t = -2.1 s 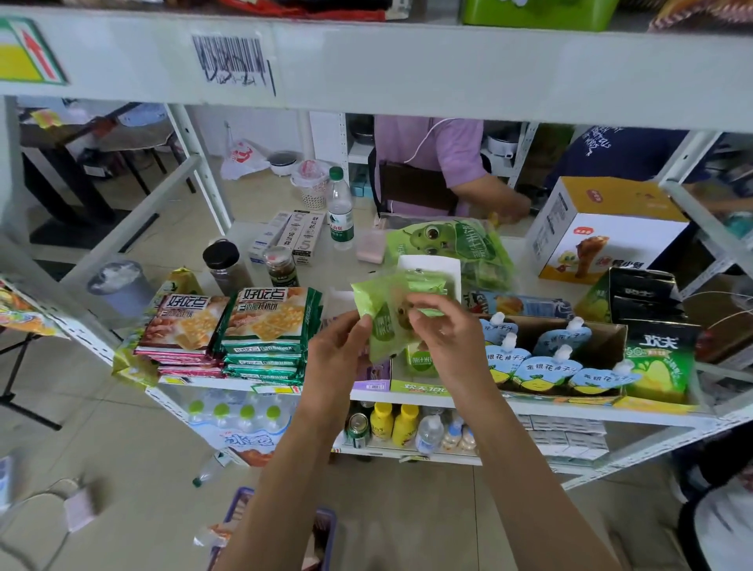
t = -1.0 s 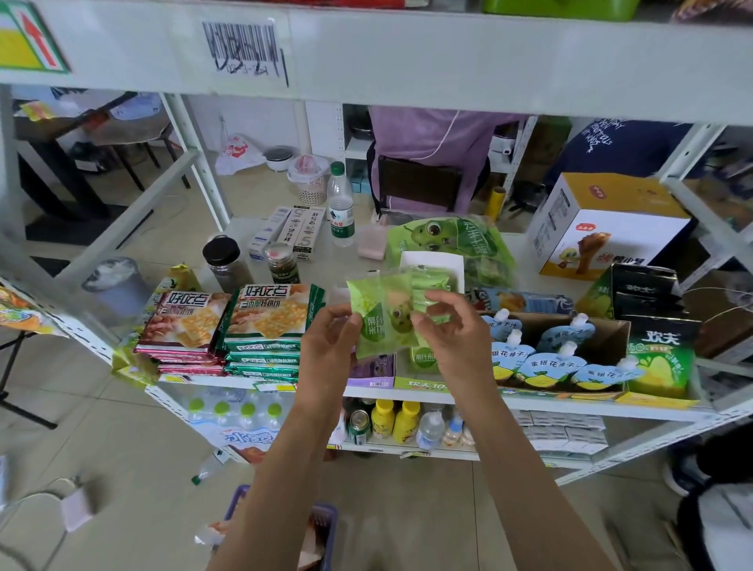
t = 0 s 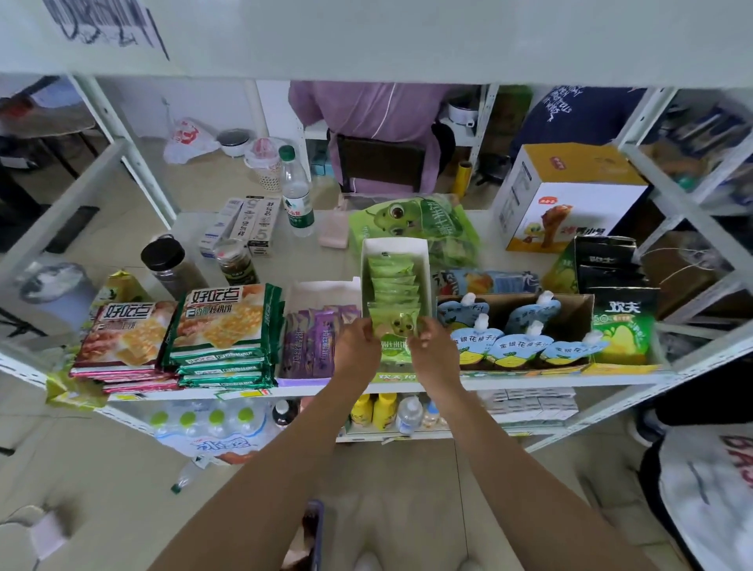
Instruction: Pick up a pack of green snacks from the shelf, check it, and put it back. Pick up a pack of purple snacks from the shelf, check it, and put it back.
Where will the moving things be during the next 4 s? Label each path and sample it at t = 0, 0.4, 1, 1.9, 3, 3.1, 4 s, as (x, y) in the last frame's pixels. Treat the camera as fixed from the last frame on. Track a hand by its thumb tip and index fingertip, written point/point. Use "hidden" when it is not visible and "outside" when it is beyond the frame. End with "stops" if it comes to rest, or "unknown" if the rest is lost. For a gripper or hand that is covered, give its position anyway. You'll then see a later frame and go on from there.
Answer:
small green snack pack: (394, 324) (400, 330) (353, 376) stops
purple snack stick pack: (324, 344) (324, 344) (324, 342) (334, 337) (298, 319) (298, 318) (339, 311)
left hand: (371, 340)/(378, 336) (372, 357)/(384, 342) (307, 366)/(312, 352) (317, 341)/(321, 345) (262, 330)/(270, 324) (261, 329)/(268, 322) (272, 328)/(292, 320)
right hand: (409, 333)/(413, 322) (418, 350)/(417, 337) (342, 354)/(331, 344) (355, 345)/(339, 327) (361, 304)/(356, 301) (358, 304)/(356, 296) (351, 303)/(342, 308)

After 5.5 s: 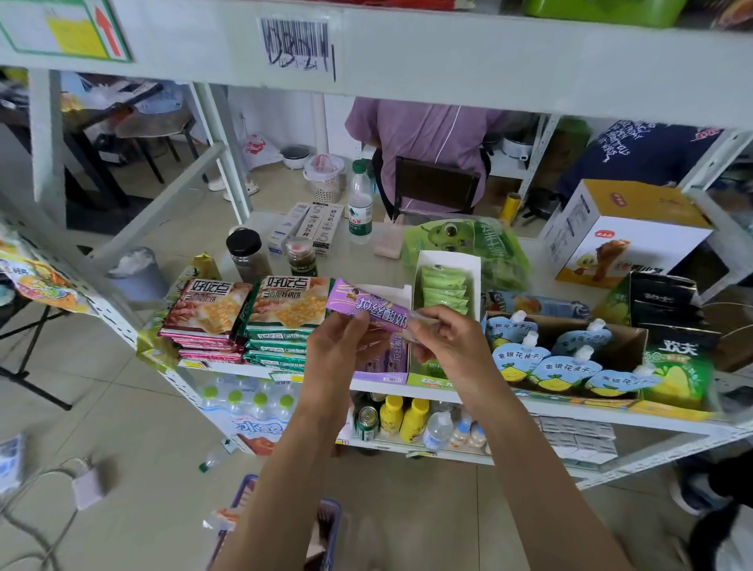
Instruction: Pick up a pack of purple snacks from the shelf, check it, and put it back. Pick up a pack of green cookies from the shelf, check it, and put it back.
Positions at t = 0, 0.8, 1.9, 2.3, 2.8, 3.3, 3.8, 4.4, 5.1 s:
purple snack stick pack: (374, 308) (381, 310) (379, 336) (378, 334) hidden hidden hidden hidden hidden
green cookie pack: (289, 303) (289, 303) (289, 303) (289, 303) (289, 303) (289, 304) (290, 302) (337, 336) (372, 355)
left hand: (365, 315)/(375, 314) (347, 317)/(355, 316) (364, 349)/(380, 347) (357, 359)/(372, 359) (235, 306)/(234, 292) (252, 315)/(254, 307) (258, 310)/(262, 295) (279, 359)/(285, 338) (292, 373)/(294, 345)
right hand: (410, 324)/(409, 320) (429, 309)/(420, 310) (393, 354)/(381, 358) (399, 350)/(384, 347) (342, 303)/(346, 297) (323, 319)/(323, 323) (340, 296)/(336, 287) (392, 314)/(389, 299) (432, 316)/(423, 297)

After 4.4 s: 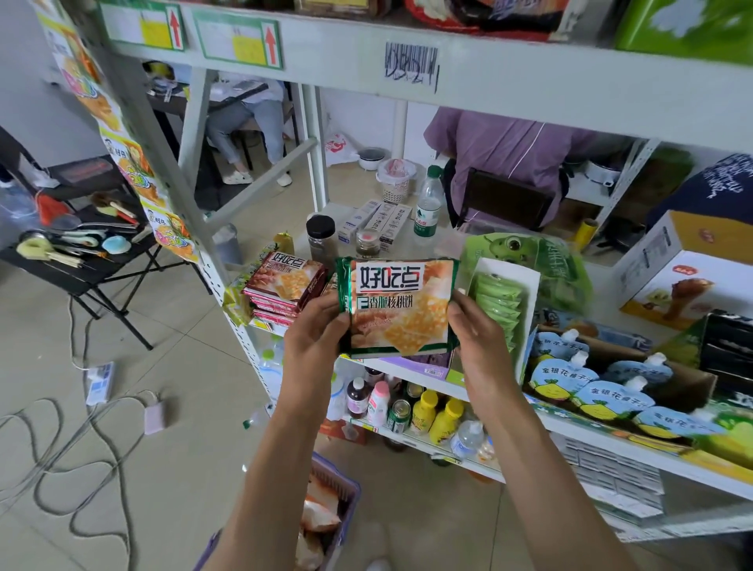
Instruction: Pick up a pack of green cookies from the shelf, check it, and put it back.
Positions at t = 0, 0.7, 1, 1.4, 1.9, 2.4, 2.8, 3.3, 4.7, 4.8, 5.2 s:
green cookie pack: (398, 306) (430, 327) (440, 330) (467, 316) (496, 333) (479, 307) (416, 283) (356, 261) (324, 261) (322, 261) (284, 250)
left hand: (343, 322)/(351, 305) (354, 333)/(359, 311) (355, 332)/(373, 312) (395, 340)/(389, 318) (390, 326)/(398, 330) (378, 306)/(386, 309) (344, 296)/(353, 298) (318, 286)/(324, 283) (320, 289)/(328, 276) (322, 287)/(329, 276) (251, 272)/(257, 258)
right hand: (446, 302)/(446, 287) (483, 305)/(478, 288) (490, 329)/(477, 292) (501, 309)/(500, 300) (519, 306)/(514, 328) (511, 290)/(502, 304) (471, 281)/(463, 292) (427, 274)/(423, 286) (384, 295)/(387, 288) (384, 295)/(388, 289) (351, 265)/(348, 262)

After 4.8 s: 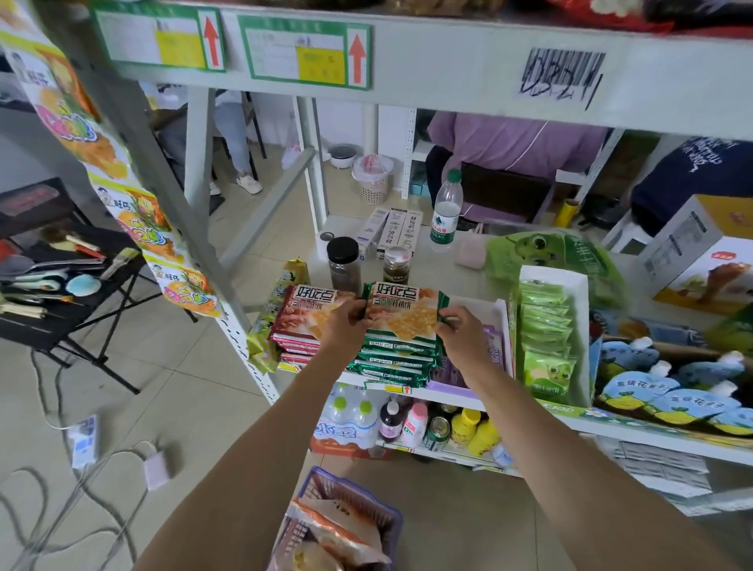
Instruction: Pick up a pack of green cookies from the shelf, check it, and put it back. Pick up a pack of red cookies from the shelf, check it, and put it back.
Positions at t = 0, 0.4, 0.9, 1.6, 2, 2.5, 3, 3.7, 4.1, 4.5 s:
red cookie pack: (308, 312) (308, 312) (317, 308) (300, 307) (318, 315) (349, 334) (361, 327) (375, 329) (383, 333) (383, 331)
left hand: (365, 323)/(369, 308) (283, 317)/(285, 299) (284, 327)/(292, 321) (268, 330)/(263, 320) (283, 345)/(281, 321) (293, 367)/(299, 344) (287, 361)/(301, 328) (315, 335)/(317, 343) (316, 340)/(327, 347) (314, 338)/(327, 344)
right hand: (437, 324)/(439, 315) (407, 299)/(401, 295) (317, 327)/(318, 330) (344, 313)/(348, 292) (356, 309)/(359, 298) (388, 330)/(390, 314) (422, 329)/(406, 306) (437, 308)/(431, 311) (443, 303)/(437, 317) (442, 301)/(435, 316)

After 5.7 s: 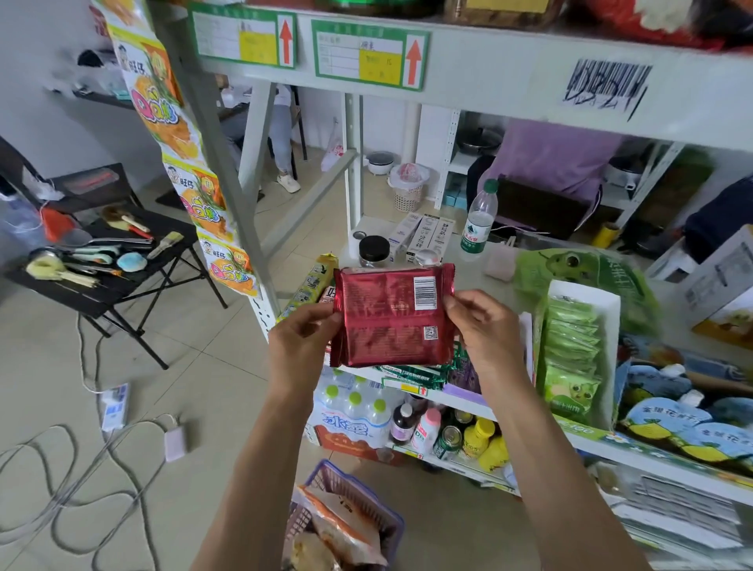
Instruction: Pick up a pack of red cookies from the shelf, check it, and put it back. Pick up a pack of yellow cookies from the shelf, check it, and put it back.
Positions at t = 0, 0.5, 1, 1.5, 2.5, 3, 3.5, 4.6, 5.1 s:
red cookie pack: (394, 316) (361, 303) (348, 286) (339, 297) (341, 298) (341, 298) (341, 298) (341, 298) hidden
long yellow cookie pack: (309, 290) (309, 290) (309, 290) (309, 290) (291, 289) (269, 320) (256, 335) (190, 407) (243, 371)
left hand: (336, 317)/(339, 314) (298, 303)/(315, 304) (313, 299)/(313, 289) (304, 314)/(314, 303) (296, 332)/(278, 327) (283, 363)/(257, 356) (276, 371)/(259, 363) (157, 440)/(160, 410) unknown
right hand: (442, 298)/(441, 301) (422, 286)/(412, 288) (372, 289)/(382, 270) (355, 318)/(352, 316) (330, 332)/(319, 306) (327, 336)/(320, 308) (327, 334)/(319, 308) (306, 348)/(294, 321) (347, 351)/(342, 323)

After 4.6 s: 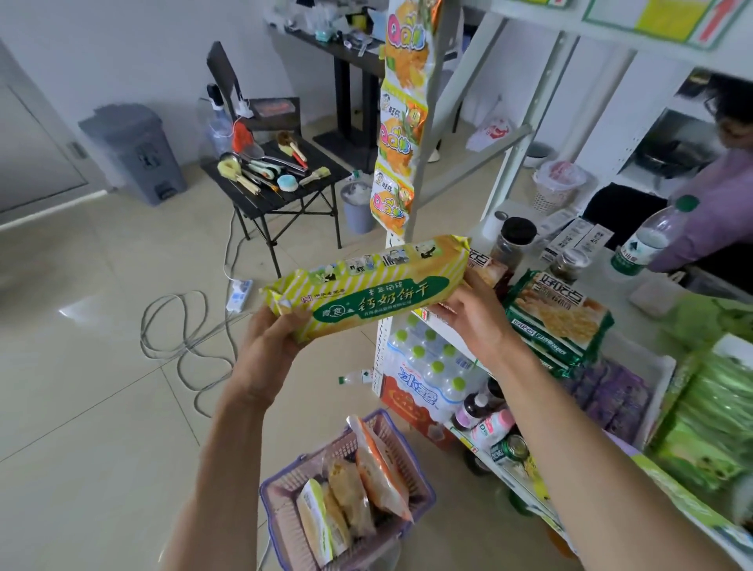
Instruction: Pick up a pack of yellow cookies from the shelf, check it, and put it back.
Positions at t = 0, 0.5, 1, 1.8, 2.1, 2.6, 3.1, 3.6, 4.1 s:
long yellow cookie pack: (369, 288) (415, 276) (437, 273) (440, 280) (440, 276) (436, 291) (443, 291) (445, 283) (448, 285)
right hand: (438, 294)/(433, 267) (481, 308)/(481, 283) (515, 295)/(510, 275) (573, 265)/(515, 262) (524, 286)/(514, 290) (536, 267)/(530, 304) (543, 262)/(542, 298) (546, 257)/(541, 288) (551, 255)/(536, 284)

